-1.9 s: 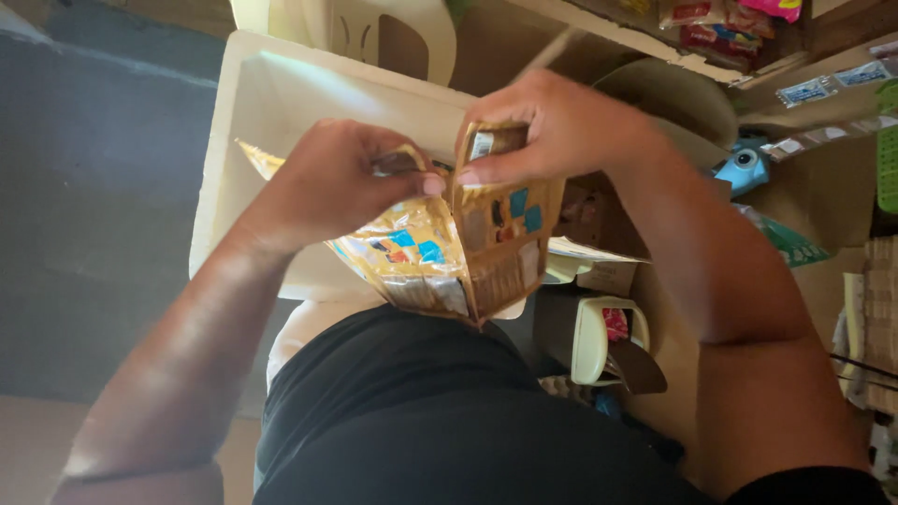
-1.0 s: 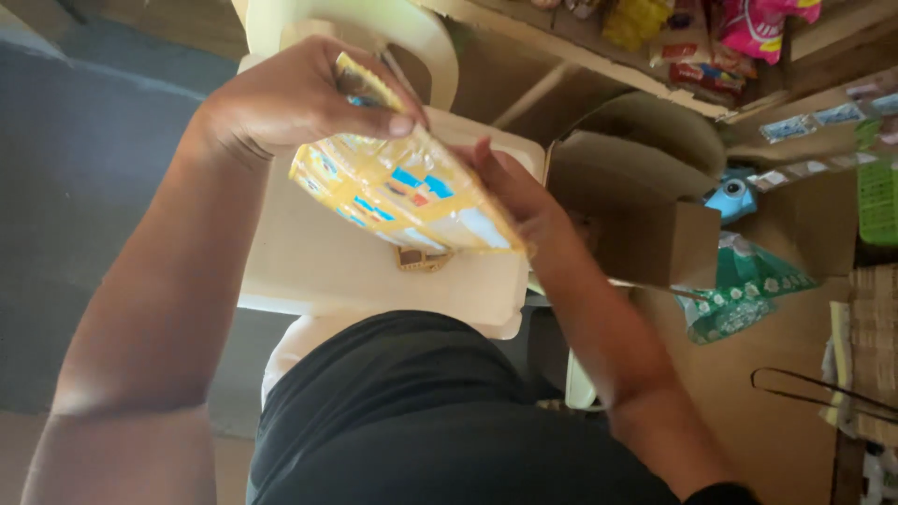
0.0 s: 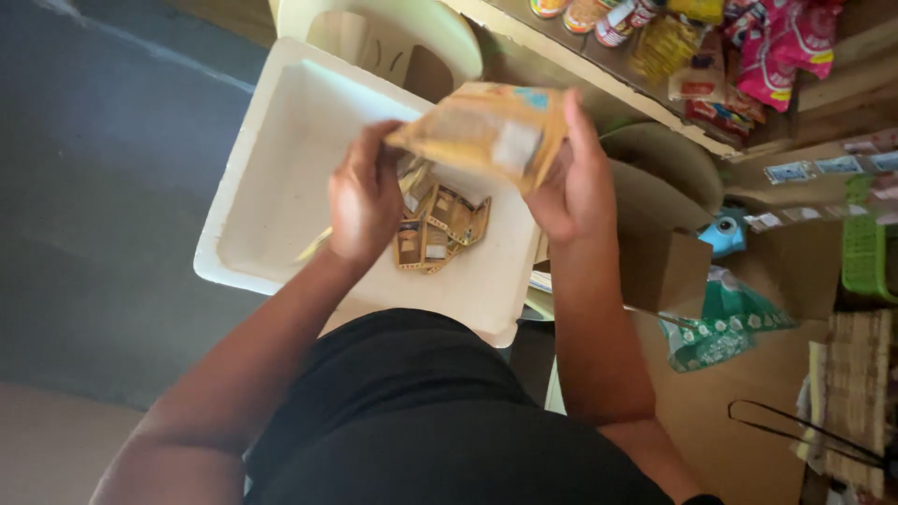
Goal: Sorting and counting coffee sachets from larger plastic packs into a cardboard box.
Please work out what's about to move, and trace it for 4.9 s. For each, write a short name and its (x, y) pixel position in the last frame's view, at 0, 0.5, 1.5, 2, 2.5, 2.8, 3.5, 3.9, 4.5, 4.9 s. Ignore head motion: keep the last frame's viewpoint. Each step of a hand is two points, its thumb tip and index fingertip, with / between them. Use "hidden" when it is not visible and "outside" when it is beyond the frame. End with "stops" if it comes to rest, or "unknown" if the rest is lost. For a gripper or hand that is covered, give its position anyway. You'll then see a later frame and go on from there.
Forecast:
gold coffee sachet strip: (456, 147) (417, 241) (450, 248) (453, 248) (460, 246) (463, 244) (464, 233) (478, 236) (490, 240) (488, 234)
left hand: (388, 154)/(400, 127) (471, 180)/(478, 175) (473, 218)/(436, 203) (472, 205)/(440, 196) (473, 194)/(467, 192) (473, 189)/(464, 188) (473, 221)/(449, 197) (492, 198)/(477, 185) (489, 189)/(473, 185) (487, 229)/(483, 181)
right hand: (566, 105)/(521, 96) (480, 202)/(484, 144) (477, 217)/(492, 188) (474, 210)/(472, 190) (476, 205)/(469, 183) (474, 201)/(468, 179) (486, 204)/(491, 170) (490, 202)/(494, 188) (494, 199)/(494, 188) (504, 221)/(503, 178)

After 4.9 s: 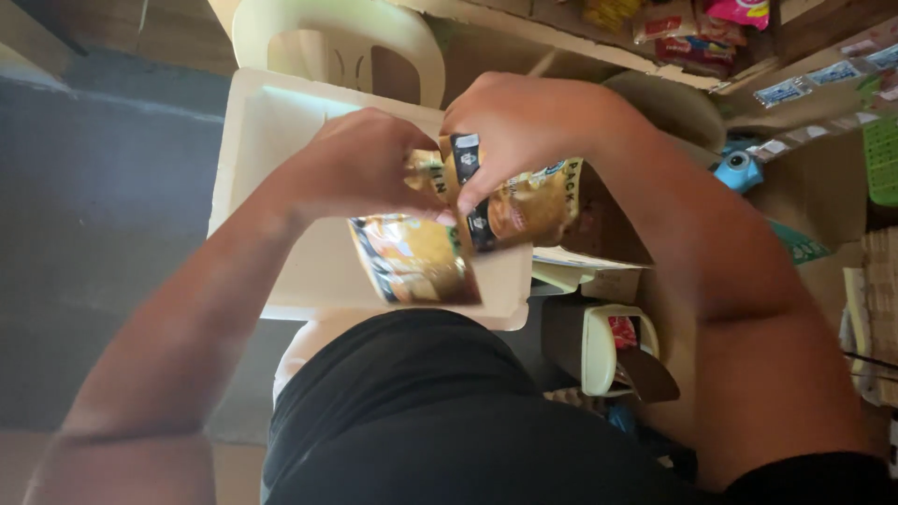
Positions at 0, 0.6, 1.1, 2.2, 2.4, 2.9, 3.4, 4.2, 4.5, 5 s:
gold coffee sachet strip: (452, 224) (429, 235) (439, 211) (415, 243) (415, 243) (402, 234) (420, 248) (447, 204) (459, 198) (459, 210)
left hand: (447, 220)/(437, 172) (440, 205)/(421, 187) (431, 182)/(430, 173) (428, 223)/(425, 206) (431, 219)/(434, 198) (423, 203)/(420, 193) (430, 220)/(426, 206) (434, 206)/(435, 190) (437, 213)/(434, 194) (449, 230)/(451, 205)
right hand: (465, 209)/(459, 165) (450, 197)/(459, 167) (459, 175)/(451, 158) (464, 205)/(470, 186) (462, 205)/(463, 183) (454, 205)/(457, 197) (451, 190)/(439, 179) (471, 178)/(450, 146) (502, 154)/(482, 130) (497, 169)/(484, 150)

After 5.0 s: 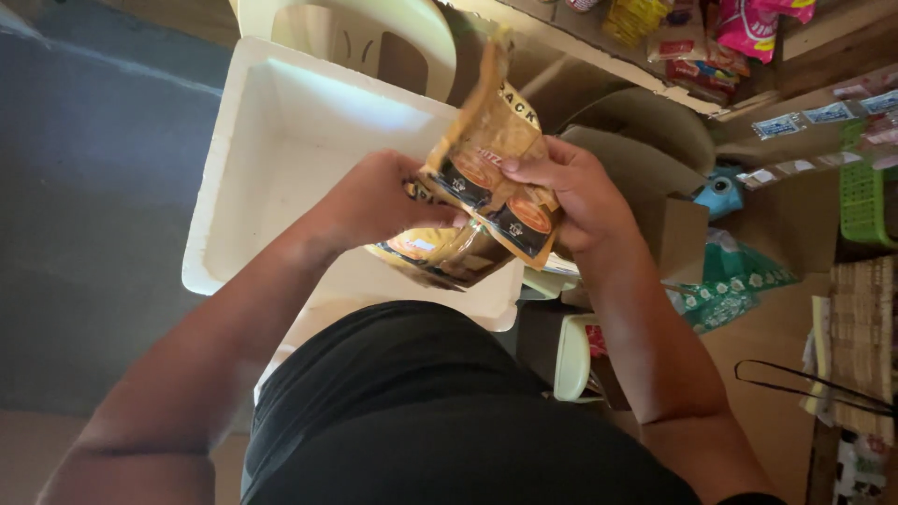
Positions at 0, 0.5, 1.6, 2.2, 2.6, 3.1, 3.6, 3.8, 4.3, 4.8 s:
gold coffee sachet strip: (470, 203) (455, 198) (455, 196) (426, 201) (394, 161) (448, 162) (480, 249) (494, 250) (458, 248) (468, 251)
short gold coffee sachet strip: hidden hidden (487, 185) (484, 200) (524, 188) (533, 163) stops
left hand: (461, 223)/(463, 198) (450, 220)/(453, 184) (410, 189)/(411, 158) (412, 195)/(416, 156) (386, 179)/(394, 152) (426, 173)/(426, 152) (457, 215)/(477, 177) (459, 212)/(464, 210) (465, 211)/(471, 203) (480, 203)/(479, 204)
right hand: (512, 166)/(499, 147) (510, 175)/(493, 158) (510, 184)/(496, 162) (501, 195)/(502, 164) (540, 196)/(547, 163) (506, 206)/(498, 198) (485, 243)/(459, 216) (503, 238)/(479, 214) (466, 235)/(464, 224) (476, 227)/(476, 219)

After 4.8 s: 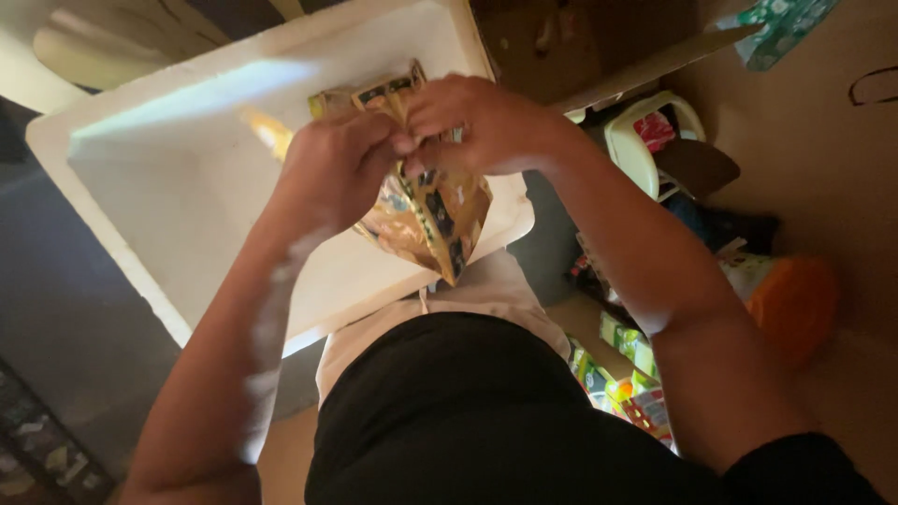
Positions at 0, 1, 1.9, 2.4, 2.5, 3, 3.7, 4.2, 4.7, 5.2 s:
gold coffee sachet strip: (421, 210) (435, 193) (430, 185) (455, 207) (456, 207) (458, 207) (457, 187) (435, 189) (440, 197) (434, 189)
left hand: (397, 144)/(399, 144) (405, 166)/(402, 161) (437, 188)/(406, 173) (439, 192)/(422, 171) (438, 192)/(421, 172) (436, 181)/(428, 166) (439, 207)/(418, 180) (412, 182)/(403, 174) (402, 181)/(401, 168) (422, 209)/(403, 169)
right hand: (413, 174)/(410, 161) (419, 170)/(414, 154) (437, 197)/(426, 162) (441, 193)/(422, 167) (439, 197)/(426, 169) (436, 191)/(430, 159) (448, 187)/(419, 152) (419, 193)/(432, 150) (418, 181)/(412, 157) (435, 200)/(410, 141)

